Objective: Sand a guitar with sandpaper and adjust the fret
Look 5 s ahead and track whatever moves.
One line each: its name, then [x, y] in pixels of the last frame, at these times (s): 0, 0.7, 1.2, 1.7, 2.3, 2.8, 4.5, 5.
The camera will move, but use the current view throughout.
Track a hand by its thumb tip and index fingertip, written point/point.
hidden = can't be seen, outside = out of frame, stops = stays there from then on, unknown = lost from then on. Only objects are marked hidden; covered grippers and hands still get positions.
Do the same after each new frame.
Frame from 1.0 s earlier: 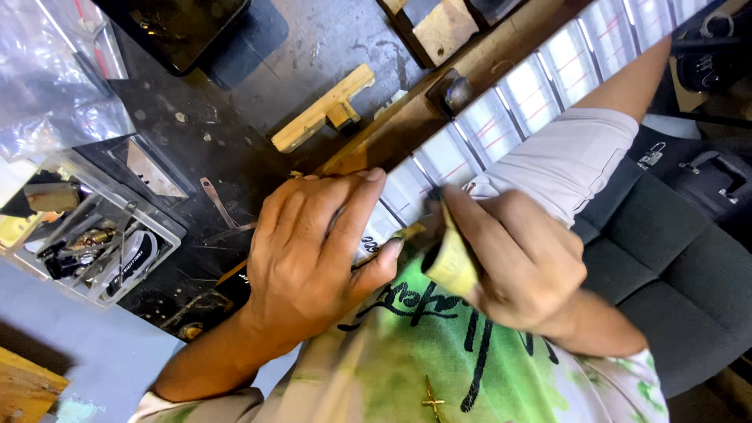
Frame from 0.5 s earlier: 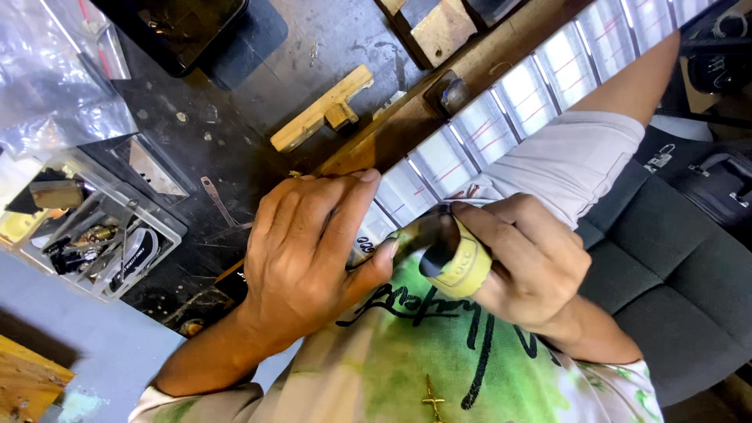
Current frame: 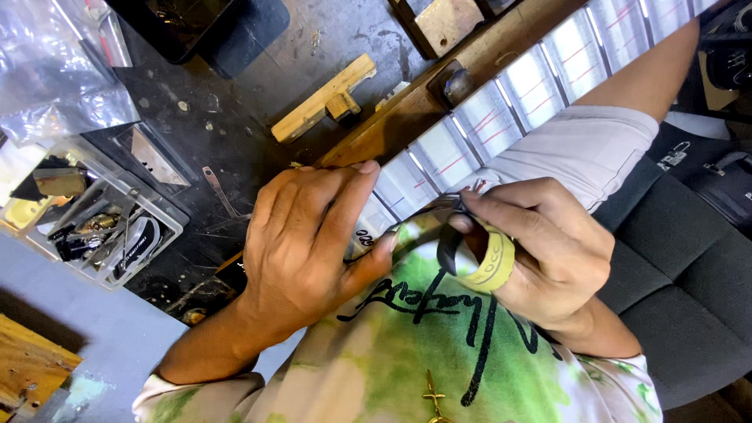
yellow-backed sandpaper strip: [479, 255] [445, 246] [431, 235] [407, 197] [448, 250] [520, 249] hidden outside
left hand: [393, 239]/[370, 168] [388, 236]/[368, 167] [389, 237]/[368, 167] [392, 235]/[368, 168] [398, 246]/[370, 172] [405, 239]/[374, 180] [449, 215]/[394, 152] [448, 204]/[389, 152]
right hand: [448, 221]/[467, 200] [418, 214]/[451, 199] [426, 225]/[445, 189] [396, 180]/[419, 141] [454, 247]/[461, 217] [507, 229]/[510, 213] unknown

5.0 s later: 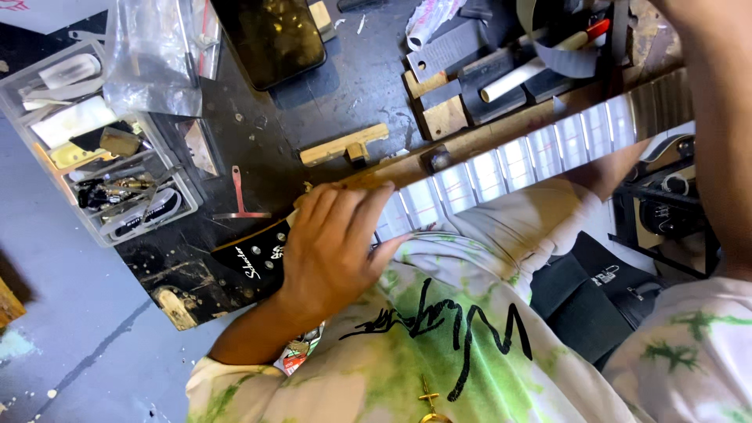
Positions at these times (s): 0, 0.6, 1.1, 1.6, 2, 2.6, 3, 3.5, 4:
small metal fret file: hidden [558, 218] [477, 217] [491, 213] [485, 209] [477, 205] [485, 212] [480, 217] hidden
left hand: [417, 234]/[387, 186] [433, 246]/[398, 197] [487, 247]/[481, 227] [484, 217]/[493, 206] [494, 214]/[505, 209] [495, 216]/[506, 207] [490, 216]/[503, 211] [487, 240]/[504, 213] [482, 233]/[495, 211]

